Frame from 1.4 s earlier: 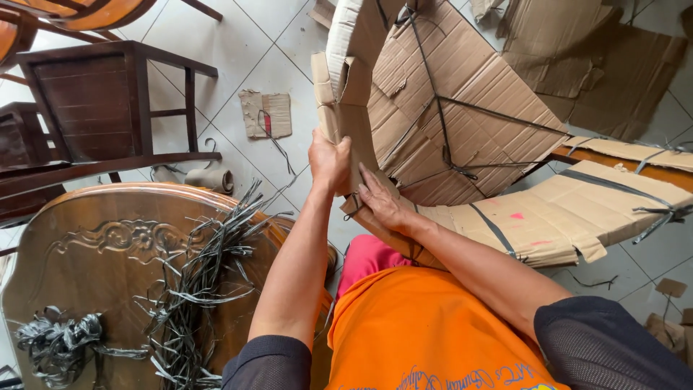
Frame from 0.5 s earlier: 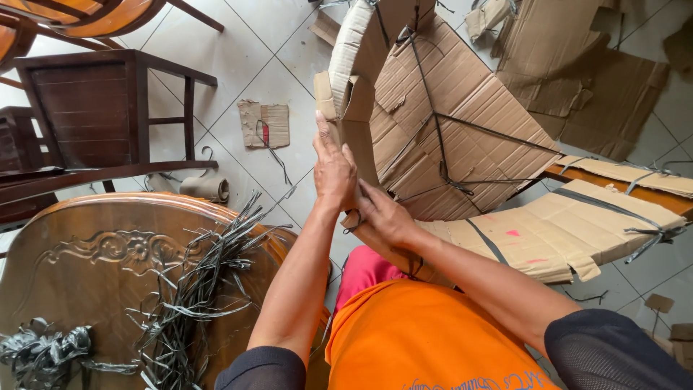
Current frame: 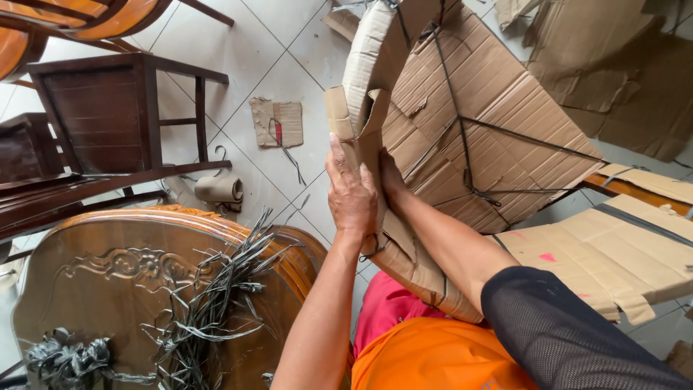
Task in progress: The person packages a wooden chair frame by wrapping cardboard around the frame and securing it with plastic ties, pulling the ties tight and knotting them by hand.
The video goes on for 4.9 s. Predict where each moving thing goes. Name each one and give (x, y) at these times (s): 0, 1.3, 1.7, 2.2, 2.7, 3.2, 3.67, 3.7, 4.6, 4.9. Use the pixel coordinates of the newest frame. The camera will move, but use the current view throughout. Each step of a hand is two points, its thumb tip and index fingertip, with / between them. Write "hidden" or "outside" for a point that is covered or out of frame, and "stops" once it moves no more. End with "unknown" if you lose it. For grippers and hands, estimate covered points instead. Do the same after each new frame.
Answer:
folded brown cardboard strip: (357, 154) (347, 161) (349, 152) (350, 153) (344, 158) (370, 142) (379, 139) (378, 140) (354, 162) (358, 160)
dark gray plastic tie: hidden hidden hidden hidden hidden hidden (157, 306) (144, 308) (197, 165) (356, 137)
left hand: (362, 169)/(333, 137) (364, 184)/(332, 154) (369, 196)/(335, 165) (375, 202)/(343, 177) (375, 208)/(345, 186) (398, 187)/(368, 171) (406, 174)/(378, 164) (406, 175)/(377, 164) (380, 204)/(352, 189) (383, 204)/(349, 186)
right hand: (379, 139)/(374, 147) (336, 92)/(348, 113) (330, 178)/(360, 144) (333, 180)/(364, 151) (323, 192)/(358, 165) (246, 280)/(224, 285) (172, 299)/(182, 297) (160, 306)/(174, 303) (224, 149)/(231, 162) (429, 125)/(429, 136)

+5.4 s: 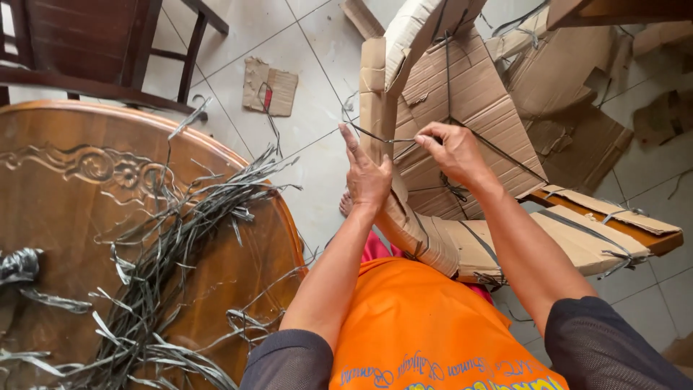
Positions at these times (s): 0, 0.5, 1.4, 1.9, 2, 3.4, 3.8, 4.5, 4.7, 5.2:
folded brown cardboard strip: (376, 112) (378, 106) (373, 101) (385, 119) (387, 121) (370, 118) (369, 93) (374, 103) (373, 104) (369, 109)
dark gray plastic tie: (379, 139) (387, 145) (368, 142) (386, 154) (388, 156) (365, 127) (340, 142) (370, 130) (369, 136) (355, 123)
left hand: (384, 161)/(339, 124) (383, 157)/(366, 117) (389, 149)/(353, 123) (353, 137)/(361, 129) (355, 135)/(364, 131) (328, 128)/(335, 129) (348, 134)/(352, 137) (366, 130)/(371, 133) (375, 138)/(379, 136) (374, 135)/(375, 151)
right hand: (418, 136)/(413, 136) (398, 140)/(399, 139) (391, 99)/(376, 122) (380, 116)/(361, 128) (384, 119)/(364, 130) (406, 95)/(392, 115) (351, 144)/(384, 104) (380, 142)/(378, 151) (363, 149)/(366, 147) (359, 110)/(360, 91)

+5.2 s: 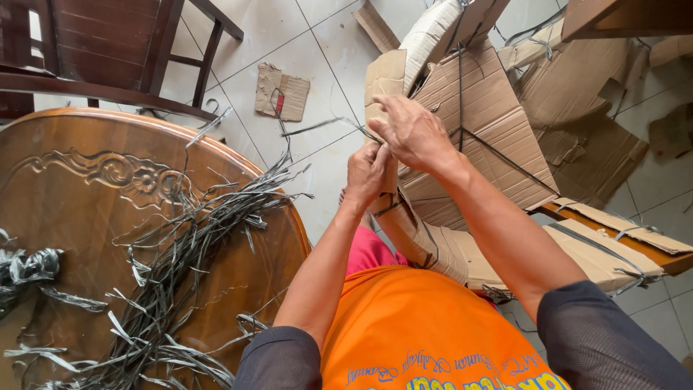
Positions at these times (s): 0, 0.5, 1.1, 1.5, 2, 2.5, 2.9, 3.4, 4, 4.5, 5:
dark gray plastic tie: (368, 133) (388, 152) (381, 135) (380, 144) (379, 143) (384, 144) (376, 140) (380, 142) (383, 151) stops
left hand: (386, 145)/(387, 160) (384, 144)/(384, 143) (377, 142)/(375, 143) (379, 147)/(376, 151) (381, 146)/(378, 150) (375, 141)/(372, 145) (377, 143)/(373, 145) (377, 142)/(374, 145) (366, 148)/(366, 154) (361, 147)/(364, 153) (351, 141)/(353, 149)
right hand: (373, 122)/(375, 104) (395, 166)/(394, 174) (392, 134)/(384, 135) (388, 145)/(384, 147) (386, 144)/(390, 135) (395, 152)/(394, 145) (386, 137)/(380, 123) (392, 141)/(399, 134) (424, 160)/(423, 163) (427, 147)/(422, 158) (425, 133)/(423, 139)

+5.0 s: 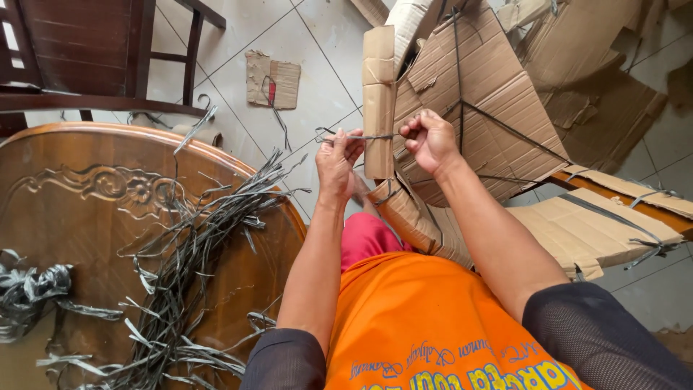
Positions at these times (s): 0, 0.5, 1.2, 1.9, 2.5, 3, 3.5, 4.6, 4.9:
dark gray plastic tie: (377, 136) (385, 120) (382, 130) (384, 139) (381, 138) (383, 138) (374, 133) (378, 134) (380, 136)
left hand: (343, 129)/(346, 137) (389, 120)/(385, 120) (379, 121)/(381, 137) (380, 131)/(377, 127) (364, 129)/(370, 120) (368, 130)/(370, 126) (372, 131)/(373, 130) (351, 118)/(353, 124) (347, 126)/(347, 134)
right hand: (421, 112)/(420, 119) (402, 105)/(397, 127) (391, 138)/(391, 123) (412, 170)/(407, 176) (403, 163)/(400, 171) (416, 114)/(406, 108) (380, 129)/(368, 129) (401, 127)/(400, 127) (406, 127)/(406, 129)

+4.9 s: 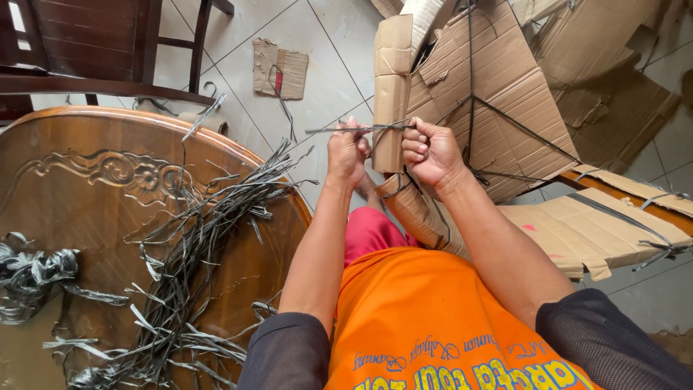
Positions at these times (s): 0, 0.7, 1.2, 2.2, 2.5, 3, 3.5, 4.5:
tangled thin gray plastic tie: (263, 311) (263, 311) (263, 311) (263, 311) (273, 317) (269, 322) (270, 330) (282, 332)
left hand: (352, 116)/(353, 125) (351, 182)/(355, 181) (386, 207)/(389, 207) (369, 297)/(375, 295) (336, 289)/(339, 281) (279, 297)/(293, 290) (265, 338)/(262, 343) (198, 354)/(208, 310)
right hand: (413, 119)/(413, 121) (423, 150)/(416, 145) (431, 193)/(421, 183) (314, 280)/(300, 265) (310, 272)/(313, 270) (316, 279)/(317, 275) (251, 254)/(246, 251) (253, 340)/(246, 351)

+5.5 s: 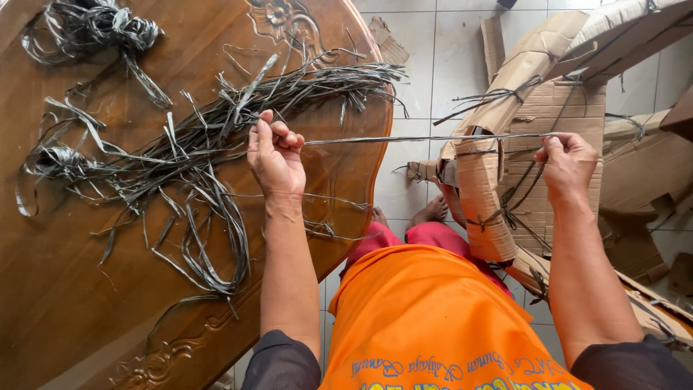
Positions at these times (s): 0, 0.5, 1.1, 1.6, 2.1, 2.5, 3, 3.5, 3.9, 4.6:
folded brown cardboard strip: (518, 78) (518, 78) (518, 78) (518, 78) (518, 78) (518, 78) (516, 90) (507, 97) (518, 92) (518, 90)
long dark gray plastic tie: (422, 139) (453, 139) (494, 137) (567, 119) (630, 122) (598, 85) (578, 59) (567, 79) (560, 78) (565, 49)
left hand: (261, 122)/(269, 115) (275, 108)/(293, 109) (311, 73)/(329, 74) (541, 110)/(538, 76) (606, 150)/(644, 101) (559, 42)/(537, 56) (598, 48)/(552, 39) (549, 69)/(561, 26) (556, 65)/(597, 30) (570, 35)/(557, 30)
right hand: (549, 136)/(545, 139) (607, 161)/(599, 164) (635, 186)/(626, 185) (626, 176)/(614, 179) (633, 142)/(623, 149) (649, 131)/(634, 133) (565, 69)/(556, 67) (562, 102)/(573, 93) (540, 87)/(552, 73) (578, 55)/(575, 56)

